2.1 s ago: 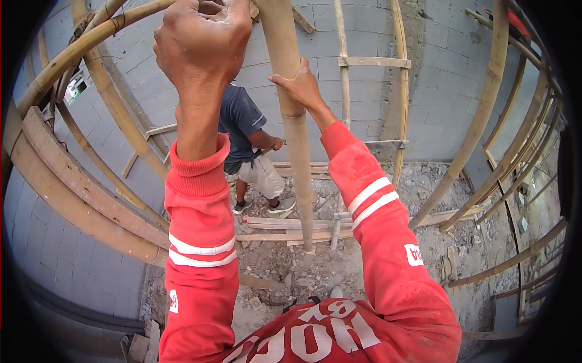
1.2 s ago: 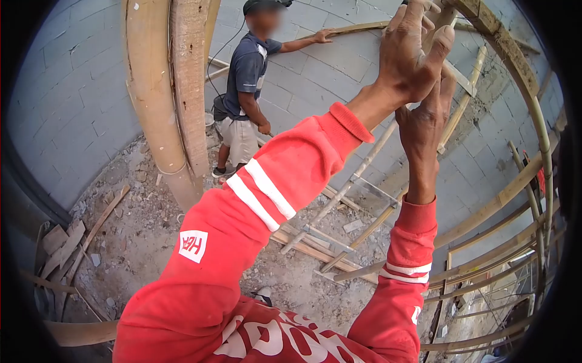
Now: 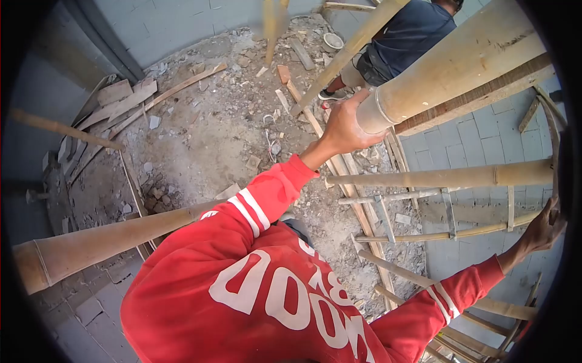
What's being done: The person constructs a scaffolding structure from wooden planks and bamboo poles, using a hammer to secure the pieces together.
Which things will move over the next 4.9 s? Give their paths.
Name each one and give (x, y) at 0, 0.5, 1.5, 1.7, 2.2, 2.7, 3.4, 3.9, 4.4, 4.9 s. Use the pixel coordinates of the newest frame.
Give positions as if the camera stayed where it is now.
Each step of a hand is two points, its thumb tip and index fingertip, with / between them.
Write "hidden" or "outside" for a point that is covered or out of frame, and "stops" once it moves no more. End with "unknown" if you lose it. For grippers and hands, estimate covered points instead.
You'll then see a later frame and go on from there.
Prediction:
short wooden plank: (555, 150) (559, 163) hidden hidden hidden hidden hidden (560, 160) (560, 165) hidden
left hand: (388, 132)/(381, 100) (378, 135)/(375, 102) (373, 139)/(375, 111) (372, 140)/(373, 117) (368, 139)/(370, 115) (366, 139)/(369, 115) (375, 139)/(377, 103) (377, 139)/(375, 110) (378, 140)/(376, 111) (372, 140)/(375, 109)

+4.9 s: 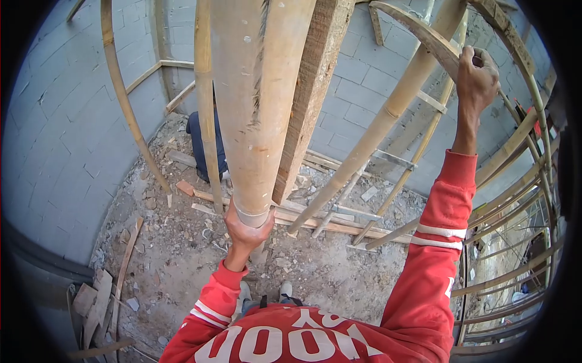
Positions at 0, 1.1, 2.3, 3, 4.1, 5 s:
right hand: (469, 48)/(470, 49) (469, 52)/(469, 55) (465, 49)/(467, 50) (474, 51)/(473, 54) (477, 54)/(475, 56) (481, 55)/(475, 58)

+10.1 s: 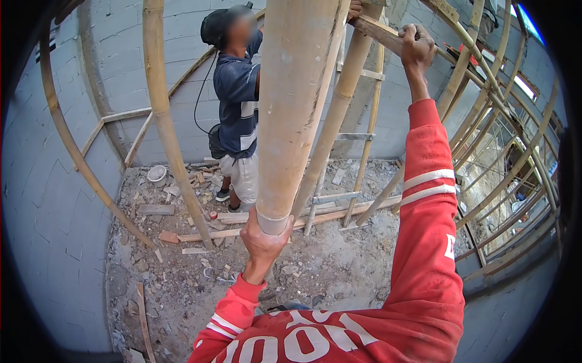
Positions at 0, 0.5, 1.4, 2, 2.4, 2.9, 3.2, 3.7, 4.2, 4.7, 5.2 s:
short wooden plank: (371, 27) (371, 28) (371, 27) (371, 27) (372, 28) (372, 27) (371, 27) (371, 27) (373, 28) (387, 35) (401, 44)

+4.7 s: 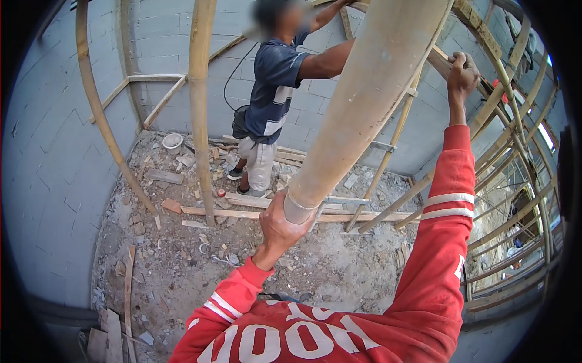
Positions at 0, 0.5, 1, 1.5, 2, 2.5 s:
short wooden plank: (436, 56) (446, 68) (447, 67) (449, 67) (430, 51) (425, 47)
left hand: (313, 209)/(294, 195) (312, 211)/(295, 193) (310, 213)/(291, 191) outside/(144, 335) outside outside/(187, 337)

